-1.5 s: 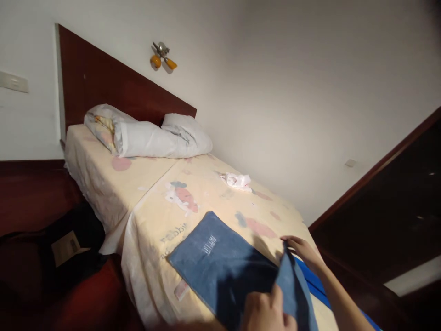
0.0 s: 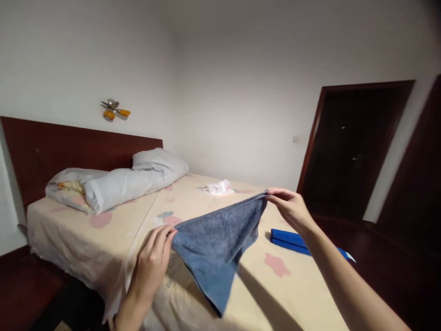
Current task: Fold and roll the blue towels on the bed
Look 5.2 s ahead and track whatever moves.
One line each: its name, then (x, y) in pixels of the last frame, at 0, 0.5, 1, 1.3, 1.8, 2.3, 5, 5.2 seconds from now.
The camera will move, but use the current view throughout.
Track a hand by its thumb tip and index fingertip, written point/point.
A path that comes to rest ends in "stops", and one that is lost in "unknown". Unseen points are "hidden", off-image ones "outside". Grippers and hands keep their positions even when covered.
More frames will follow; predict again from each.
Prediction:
gray-blue towel: (219, 246) (299, 284) (259, 279) (260, 284) (259, 289) (258, 293) (264, 294) (264, 295)
left hand: (173, 235)/(177, 230) (208, 208)/(202, 205) (236, 229)/(235, 233) (233, 228)/(234, 231) (231, 228)/(233, 229) (232, 228)/(231, 228) (214, 307)/(206, 319) (215, 316)/(208, 317)
right hand: (267, 197)/(267, 194) (439, 255)/outside (291, 241)/(290, 244) (291, 244)/(290, 246) (291, 248)/(290, 248) (291, 248)/(291, 245) outside outside

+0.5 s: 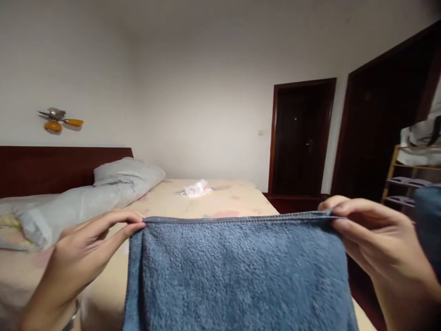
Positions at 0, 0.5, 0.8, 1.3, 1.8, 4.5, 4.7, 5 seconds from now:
gray-blue towel: (240, 276) (235, 274) (237, 278) (237, 284) (237, 287) stops
left hand: (146, 222)/(144, 218) (210, 230)/(210, 234) (208, 229)/(210, 232) (207, 229)/(209, 230) (208, 229)/(207, 229) (184, 321)/outside (184, 330)/outside (188, 313)/(182, 330)
right hand: (328, 222)/(335, 214) (258, 229)/(259, 232) (260, 232)/(260, 233) (261, 235)/(261, 235) (261, 236)/(261, 232) outside outside (292, 318)/outside

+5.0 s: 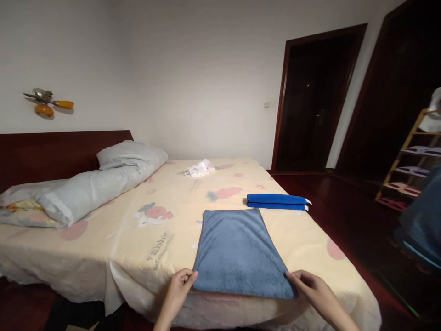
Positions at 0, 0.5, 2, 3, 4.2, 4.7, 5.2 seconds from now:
gray-blue towel: (239, 253) (240, 255) (240, 255) (237, 245) (236, 241) (236, 243) (236, 235)
left hand: (198, 271)/(194, 283) (188, 261)/(189, 270) (205, 230)/(209, 229) (195, 272)/(198, 270) (221, 280)/(231, 268) (199, 271)/(207, 259) (205, 247)/(203, 241)
right hand: (288, 272)/(296, 290) (294, 260)/(295, 270) (274, 231)/(270, 231) (294, 282)/(285, 275) (268, 279)/(261, 261) (278, 278)/(267, 263) (272, 245)/(268, 239)

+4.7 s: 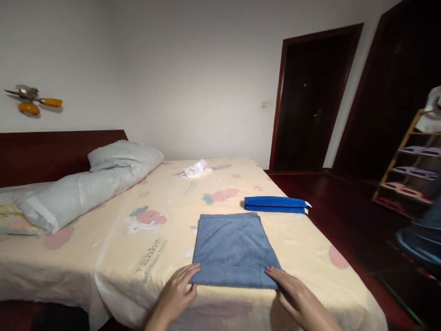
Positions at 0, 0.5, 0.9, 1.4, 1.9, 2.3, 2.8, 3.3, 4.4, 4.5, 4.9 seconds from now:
gray-blue towel: (233, 250) (233, 242) (232, 240) (233, 239) (233, 240) (231, 239) (232, 233) (232, 230) stops
left hand: (193, 283)/(201, 270) (199, 256)/(198, 249) (197, 250)/(199, 243) (220, 268)/(224, 246) (214, 265)/(216, 244) (211, 262)/(215, 242) (201, 247)/(202, 241) (201, 234)/(202, 228) (209, 247)/(213, 233) (208, 247)/(212, 232) (224, 258)/(230, 231)
right hand: (278, 291)/(266, 273) (271, 254)/(267, 247) (269, 251)/(266, 246) (249, 269)/(242, 249) (256, 267)/(249, 245) (261, 267)/(250, 245) (265, 244)/(263, 243) (260, 232)/(261, 229) (251, 245)/(246, 230) (252, 245)/(247, 230) (256, 245)/(246, 230)

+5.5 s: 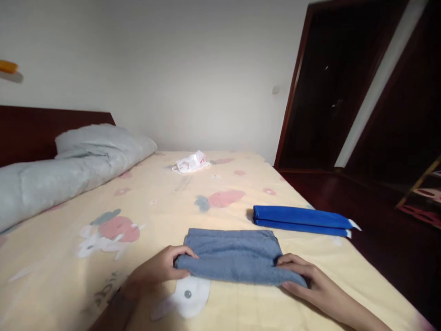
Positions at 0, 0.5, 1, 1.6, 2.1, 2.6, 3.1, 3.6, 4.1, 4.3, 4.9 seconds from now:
gray-blue towel: (236, 257) (237, 251) (230, 246) (230, 238) (232, 229) (233, 232) (235, 237) (229, 237) (233, 234) (232, 234) (294, 214)
left hand: (187, 274)/(197, 258) (190, 253)/(191, 243) (191, 242)/(195, 231) (191, 243)/(198, 237) (197, 228)/(195, 229) (197, 233)/(196, 229) (197, 230)/(197, 224) (196, 227)/(201, 218) (193, 241)/(211, 224) (193, 238)/(209, 225) (259, 212)/(271, 201)
right hand: (283, 281)/(274, 273) (287, 272)/(281, 253) (278, 260)/(267, 244) (272, 243)/(263, 240) (266, 228)/(270, 236) (267, 225)/(266, 229) (273, 229)/(272, 221) (268, 237)/(262, 223) (272, 245)/(257, 226) (274, 243)/(260, 227) (343, 221)/(323, 206)

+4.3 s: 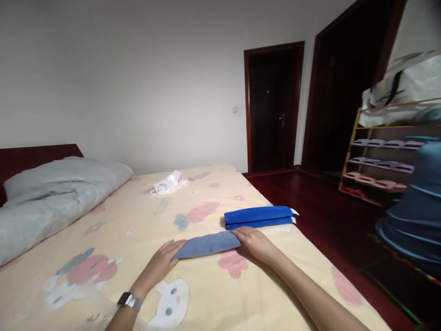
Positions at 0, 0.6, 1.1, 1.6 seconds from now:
gray-blue towel: (208, 245) (256, 214) (260, 212) (261, 215)
left hand: (174, 258)/(188, 242) (230, 219)/(238, 208) (239, 228)/(239, 212) (242, 233)/(235, 216)
right hand: (242, 243)/(229, 232) (288, 213)/(275, 204) (280, 223)/(276, 207) (259, 234)/(246, 212)

